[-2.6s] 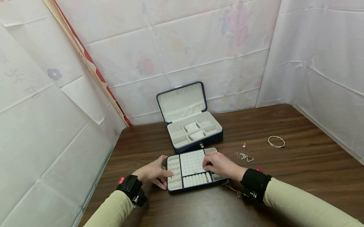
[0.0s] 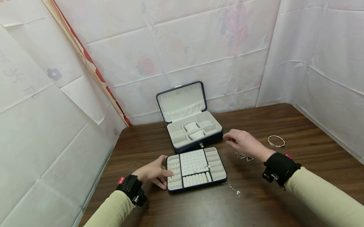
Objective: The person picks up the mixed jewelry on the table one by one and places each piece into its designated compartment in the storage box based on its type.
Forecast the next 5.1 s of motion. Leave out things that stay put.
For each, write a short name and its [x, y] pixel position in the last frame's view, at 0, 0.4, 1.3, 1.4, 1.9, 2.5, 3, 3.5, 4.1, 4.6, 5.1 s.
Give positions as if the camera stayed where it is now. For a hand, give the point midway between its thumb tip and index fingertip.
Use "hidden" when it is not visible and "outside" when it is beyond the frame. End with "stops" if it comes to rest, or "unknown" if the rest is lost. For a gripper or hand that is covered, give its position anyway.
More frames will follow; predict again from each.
small pearl stud earring: [244, 145] [244, 145] [243, 146] [243, 146] hidden hidden [240, 142] [234, 139] [222, 141] [215, 146] [210, 149]
right hand: [221, 141] [232, 138] [239, 144] [238, 144] [239, 146] [239, 146] [237, 138] [230, 135] [218, 141] [211, 145] [205, 148]

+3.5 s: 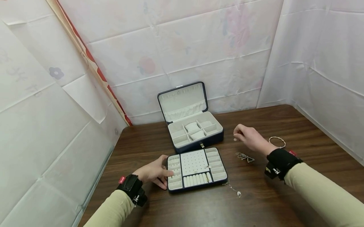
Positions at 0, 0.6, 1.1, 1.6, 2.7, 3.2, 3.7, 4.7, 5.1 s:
small pearl stud earring: [235, 139] [223, 142] [216, 147] [210, 150] [208, 158] [207, 161] [206, 164] hidden hidden
right hand: [231, 135] [219, 142] [211, 145] [206, 149] [203, 156] [202, 161] [201, 163] stops

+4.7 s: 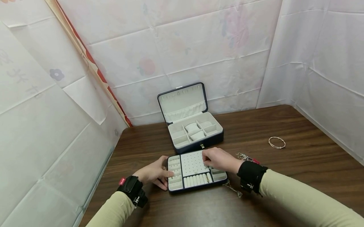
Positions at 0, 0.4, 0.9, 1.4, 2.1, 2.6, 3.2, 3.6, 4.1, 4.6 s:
left hand: [168, 167] [168, 167] [168, 166] [168, 166] [167, 166] [167, 166] [164, 156] [163, 143] [165, 135] [169, 140]
right hand: [200, 164] [200, 165] [200, 165] [199, 165] [200, 166] [203, 156] [227, 137] [240, 134] [262, 129] [281, 139]

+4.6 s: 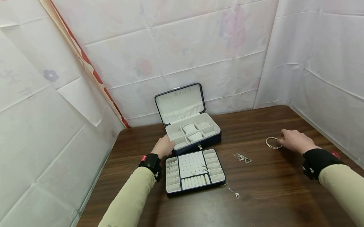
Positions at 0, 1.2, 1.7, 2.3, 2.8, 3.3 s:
silver bangle bracelet: [274, 143] hidden hidden [266, 133] [248, 123] [231, 117]

